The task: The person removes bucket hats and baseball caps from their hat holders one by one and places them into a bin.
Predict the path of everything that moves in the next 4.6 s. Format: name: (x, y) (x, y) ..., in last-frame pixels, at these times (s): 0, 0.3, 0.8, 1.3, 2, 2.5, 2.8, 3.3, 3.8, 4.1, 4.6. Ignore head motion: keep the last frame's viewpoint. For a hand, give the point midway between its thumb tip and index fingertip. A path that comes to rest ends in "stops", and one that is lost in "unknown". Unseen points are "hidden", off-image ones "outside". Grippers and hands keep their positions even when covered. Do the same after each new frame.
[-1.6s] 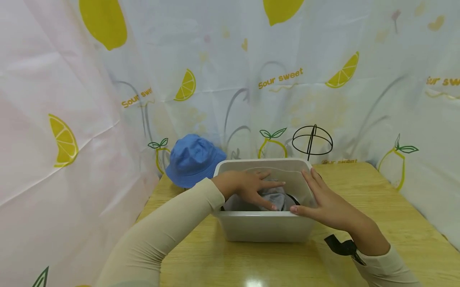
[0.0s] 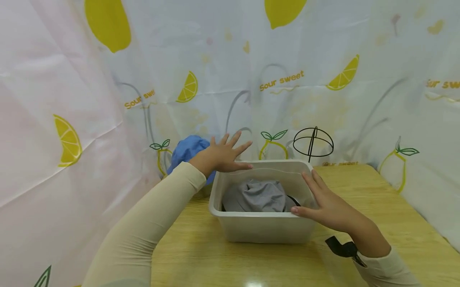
blue bucket hat: (190, 154) (190, 154) (190, 154) (190, 154) (190, 154) (190, 154) (190, 154) (190, 154) (190, 154) (208, 163) (209, 165)

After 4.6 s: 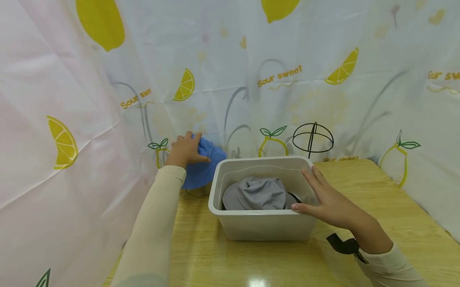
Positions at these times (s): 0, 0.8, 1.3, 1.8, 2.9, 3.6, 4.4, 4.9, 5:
blue bucket hat: (201, 166) (202, 165) (201, 165) (202, 164) (203, 161) (202, 160) (200, 156) stops
left hand: (201, 146) (201, 146) (198, 147) (201, 145) (195, 145) (194, 142) (191, 137) (191, 140) (191, 141)

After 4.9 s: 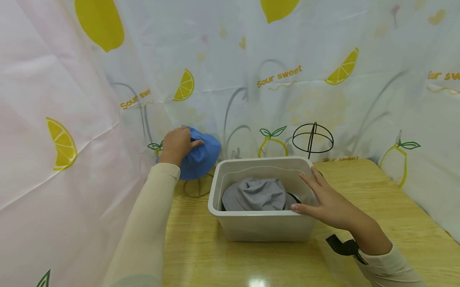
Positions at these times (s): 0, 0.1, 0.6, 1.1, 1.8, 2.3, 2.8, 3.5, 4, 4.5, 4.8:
left hand: (191, 140) (191, 141) (190, 143) (191, 140) (194, 138) (197, 140) (195, 134) (191, 139) (197, 149) (192, 144) (190, 138)

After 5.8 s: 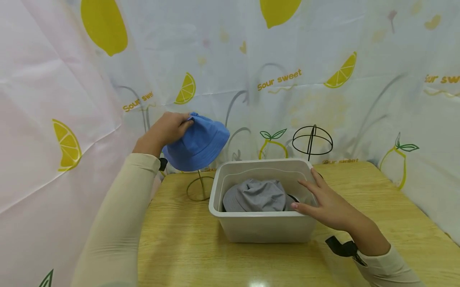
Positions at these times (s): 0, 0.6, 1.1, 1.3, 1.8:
blue bucket hat: (197, 143) (204, 137) (211, 136) (216, 138) (228, 141)
left hand: (189, 121) (195, 111) (202, 109) (208, 111) (221, 114)

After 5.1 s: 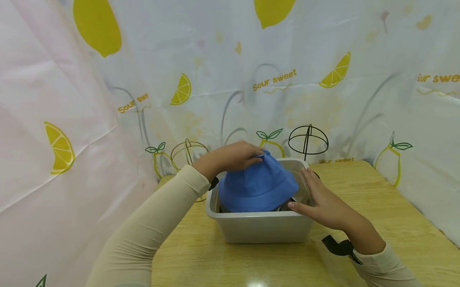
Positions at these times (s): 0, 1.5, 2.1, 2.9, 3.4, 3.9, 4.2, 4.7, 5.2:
blue bucket hat: (257, 184) (262, 194) (263, 196) (268, 193) stops
left hand: (262, 158) (269, 182) (272, 188) (279, 190) (279, 194) unknown

